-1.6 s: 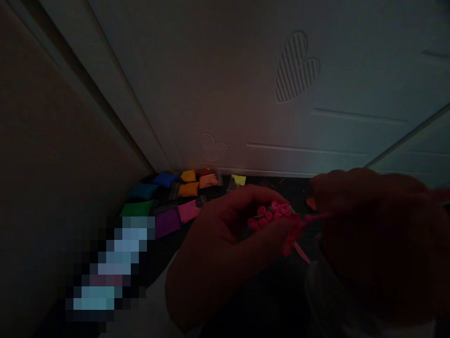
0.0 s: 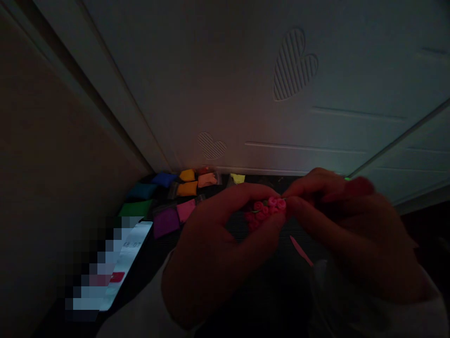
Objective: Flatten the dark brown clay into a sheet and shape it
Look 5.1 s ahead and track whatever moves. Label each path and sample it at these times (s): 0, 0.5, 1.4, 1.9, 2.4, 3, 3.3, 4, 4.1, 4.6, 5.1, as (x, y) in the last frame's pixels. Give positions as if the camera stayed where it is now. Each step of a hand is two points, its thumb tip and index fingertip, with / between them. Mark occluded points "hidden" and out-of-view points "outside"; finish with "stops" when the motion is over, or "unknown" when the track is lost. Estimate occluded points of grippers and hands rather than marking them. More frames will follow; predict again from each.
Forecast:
pink clay flower bouquet: (266, 211) (267, 211) (266, 210) (266, 210) (268, 199) (276, 220) (275, 218) stops
thin pink sculpting tool: (334, 195) (337, 190) (322, 192) (323, 194) (323, 227) (322, 239) (324, 240) (321, 239) stops
left hand: (283, 218)/(281, 199) (284, 216)/(280, 198) (280, 216)/(281, 202) (279, 216)/(280, 201) (271, 193)/(269, 184) (279, 217)/(275, 213) (275, 215)/(272, 209) (255, 203)/(261, 190) (255, 199)/(261, 187) (255, 194)/(259, 180) (248, 171)/(247, 175)
right hand: (287, 207)/(285, 207) (294, 201)/(290, 202) (285, 202)/(286, 205) (287, 203)/(286, 204) unknown

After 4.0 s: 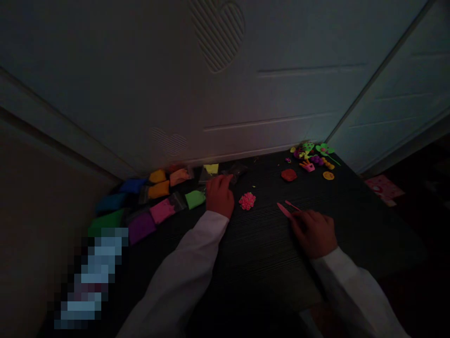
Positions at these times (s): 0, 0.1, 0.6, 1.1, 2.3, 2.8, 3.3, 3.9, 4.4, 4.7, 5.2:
thin pink sculpting tool: (298, 209) (298, 209) (299, 210) (297, 210) (304, 214) hidden hidden (307, 216) stops
bag of dark brown clay: (238, 174) (238, 174) (238, 174) (238, 174) (234, 167) (235, 167) (233, 165) (200, 217) (193, 233) (198, 225) (196, 222)
left hand: (228, 189)/(233, 175) (228, 186)/(233, 172) (229, 180)/(230, 165) (213, 159)/(216, 164) (230, 176)/(233, 170) (234, 179)/(238, 177) (232, 175)/(233, 173) (204, 198)/(206, 198) (202, 219)/(205, 216) (203, 218)/(206, 213) (200, 218)/(200, 206)
right hand: (293, 220)/(293, 215) (294, 219)/(293, 215) (297, 218)/(296, 212) (298, 217)/(297, 213) (302, 231)/(302, 223) unknown

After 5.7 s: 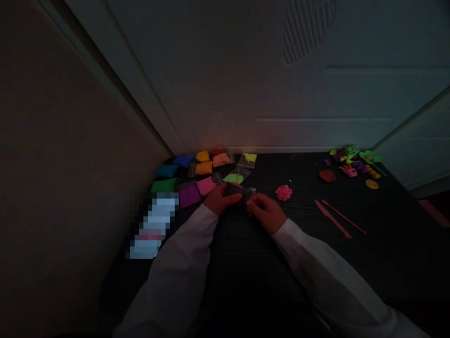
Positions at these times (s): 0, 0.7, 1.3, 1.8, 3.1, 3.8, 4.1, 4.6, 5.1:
bag of dark brown clay: (239, 195) (239, 196) (241, 199) (241, 198) (241, 198) (248, 187) (248, 186) (248, 186) (248, 192)
left hand: (242, 196)/(241, 189) (241, 195)/(239, 187) (236, 188)/(237, 184) (236, 189)/(235, 182) (236, 186)/(236, 180) (249, 198)/(247, 197) (247, 197)/(247, 201) (242, 197)/(243, 201) (243, 198)/(246, 197)
right hand: (246, 203)/(249, 207) (248, 201)/(248, 203) (247, 202)/(250, 207) (246, 202)/(250, 206) (248, 202)/(246, 205) (252, 199)/(248, 199) (252, 199)/(250, 198) (255, 195)/(256, 196) (253, 196)/(254, 195)

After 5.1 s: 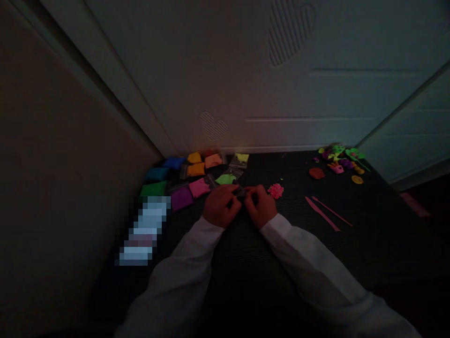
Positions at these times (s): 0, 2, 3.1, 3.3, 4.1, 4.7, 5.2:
bag of dark brown clay: (240, 192) (229, 191) (241, 199) (242, 198) (240, 194) (246, 194) (248, 190)
right hand: (246, 196)/(247, 195) (243, 197)/(244, 195) (243, 207)/(247, 206) (244, 203)/(247, 204) (244, 207)/(236, 197) (242, 206)/(238, 196) (244, 198)/(242, 195)

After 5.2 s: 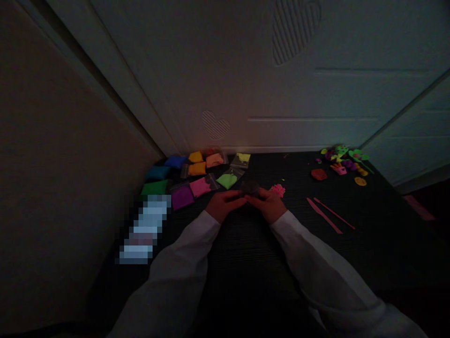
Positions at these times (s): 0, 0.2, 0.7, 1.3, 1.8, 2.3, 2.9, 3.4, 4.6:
bag of dark brown clay: (249, 191) (242, 191) (245, 191) (249, 192) (244, 192) (248, 199) (248, 189) (253, 194) (250, 203)
left hand: (246, 201)/(246, 194) (239, 192)/(239, 185) (241, 196)/(232, 189) (242, 195)/(239, 194) (237, 194)/(238, 193) (239, 199)/(243, 198) (238, 195)/(243, 193) (239, 196)/(245, 199) (240, 201)/(247, 200)
right hand: (245, 198)/(243, 195) (248, 195)/(244, 190) (245, 205)/(238, 195) (246, 197)/(244, 196) (248, 204)/(241, 192) (244, 210)/(240, 199) (246, 200)/(243, 191) (245, 205)/(246, 199) (242, 212)/(247, 209)

